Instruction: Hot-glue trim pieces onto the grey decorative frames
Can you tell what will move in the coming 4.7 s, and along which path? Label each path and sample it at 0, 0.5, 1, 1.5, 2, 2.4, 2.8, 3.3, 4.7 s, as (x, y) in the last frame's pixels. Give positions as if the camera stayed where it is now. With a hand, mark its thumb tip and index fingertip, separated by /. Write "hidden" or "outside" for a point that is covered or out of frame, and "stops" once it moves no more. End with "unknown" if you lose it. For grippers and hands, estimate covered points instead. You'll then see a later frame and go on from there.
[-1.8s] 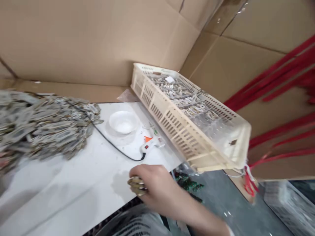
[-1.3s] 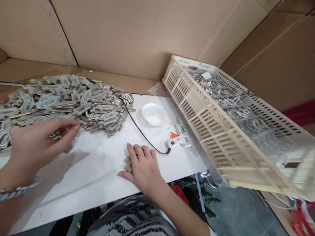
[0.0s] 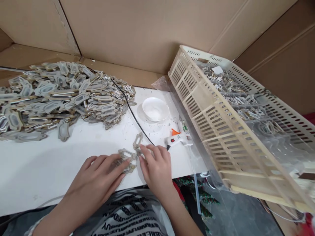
grey decorative frame: hidden hidden (118, 166) (115, 154) (116, 158) stops
grey decorative frame: hidden hidden (123, 148) (125, 154) stops
left hand: (121, 172)/(130, 161) (120, 168)/(125, 155) (110, 176)/(124, 171) (112, 173)/(121, 165) (42, 172)/(53, 161) (71, 192)/(83, 176) (62, 202)/(72, 185) (69, 200)/(82, 196) (56, 191)/(68, 179)
right hand: (142, 154)/(140, 147) (132, 166)/(128, 156) (134, 163)/(130, 154) (127, 172)/(124, 158) (114, 173)/(118, 150) (95, 190)/(94, 172) (96, 199)/(94, 185) (100, 195)/(95, 197) (98, 188)/(98, 180)

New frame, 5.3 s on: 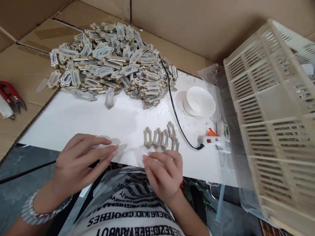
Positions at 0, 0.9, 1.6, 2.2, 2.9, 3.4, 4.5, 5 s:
left hand: (108, 152)/(117, 149) (143, 143)/(148, 146) (147, 141)/(151, 143) (117, 132)/(120, 128) (116, 139)/(121, 134) (114, 160)/(123, 160) (143, 152)/(150, 154) (166, 139)/(171, 140)
right hand: (147, 159)/(142, 159) (168, 141)/(164, 141) (166, 137)/(163, 138) (165, 136)/(161, 138) (153, 140)/(153, 134) (136, 147)/(137, 135) (181, 153)/(179, 154) (187, 150)/(184, 153)

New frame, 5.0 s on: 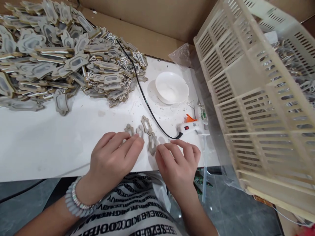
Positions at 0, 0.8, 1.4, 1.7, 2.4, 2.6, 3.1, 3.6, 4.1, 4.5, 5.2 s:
left hand: (135, 139)/(140, 140) (137, 137)/(141, 143) (136, 137)/(139, 147) (135, 138)/(139, 146) (135, 138)/(138, 147) (134, 138)/(139, 147) (137, 137)/(137, 148) (142, 137)/(144, 139) (134, 142)/(136, 136) (138, 146)/(141, 136) (134, 153)/(135, 144)
right hand: (162, 146)/(158, 149) (159, 145)/(157, 154) (157, 146)/(156, 155) (155, 148)/(155, 140) (152, 154)/(152, 142) (151, 153)/(152, 142) (147, 154)/(146, 143) (142, 154)/(140, 144) (148, 150)/(147, 137) (144, 148)/(144, 137) (141, 142)/(146, 129)

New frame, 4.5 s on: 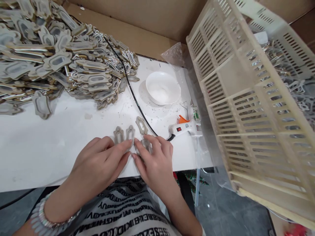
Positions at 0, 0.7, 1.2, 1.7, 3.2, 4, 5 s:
grey decorative frame: hidden (106, 145) (103, 153) stops
grey decorative frame: (130, 136) (126, 142) (120, 148) stops
grey decorative frame: (142, 125) (140, 125) (128, 131) (132, 140) (131, 156) (132, 159) hidden
left hand: (127, 151)/(130, 141) (123, 159)/(124, 149) (73, 161)/(78, 149) (80, 186)/(88, 166) (127, 164)/(132, 164) (121, 160)/(140, 156) (175, 136)/(179, 127)
right hand: (135, 153)/(134, 140) (131, 146)/(136, 132) (129, 145)/(130, 135) (132, 156)/(133, 145) (156, 166)/(151, 156) (161, 165)/(156, 156) (190, 160)/(188, 154)

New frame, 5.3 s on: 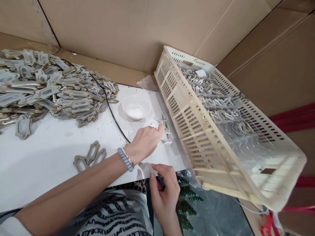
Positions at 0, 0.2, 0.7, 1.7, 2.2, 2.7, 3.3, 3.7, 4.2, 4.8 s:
white hot glue gun: (165, 133) (165, 133) (168, 131) (189, 124) (169, 101) (143, 113) (150, 110) (148, 119) (139, 131) (137, 131)
grey decorative frame: (81, 165) (81, 165) (81, 165) (81, 165) (80, 168) (102, 130) (115, 118) (80, 105) (75, 105) (75, 107)
left hand: (152, 135)/(158, 132) (151, 136)/(158, 129) (153, 141)/(153, 141) (84, 146)/(90, 135) (80, 174)/(75, 158) (106, 138)/(90, 125) (117, 117)/(114, 125) (90, 106)/(86, 112) (82, 106)/(83, 112) (82, 110)/(82, 114)
right hand: (154, 173)/(150, 168) (149, 181)/(143, 176) (136, 184)/(135, 189) (165, 129)/(164, 117) (139, 106)/(140, 101) (112, 122)/(119, 130) (119, 119)/(124, 119) (120, 124)/(124, 122) (119, 132)/(119, 131) (118, 132)/(119, 131)

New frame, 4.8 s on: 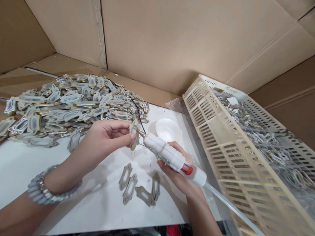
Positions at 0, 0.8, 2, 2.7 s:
grey decorative frame: (134, 134) (134, 135) (121, 118) (127, 124)
left hand: (137, 137)/(134, 139) (138, 137)/(134, 140) (125, 118)/(119, 113) (129, 128)/(126, 121)
right hand: (159, 160)/(162, 160) (160, 160)/(166, 167) (164, 156)/(166, 159) (155, 165)/(160, 168)

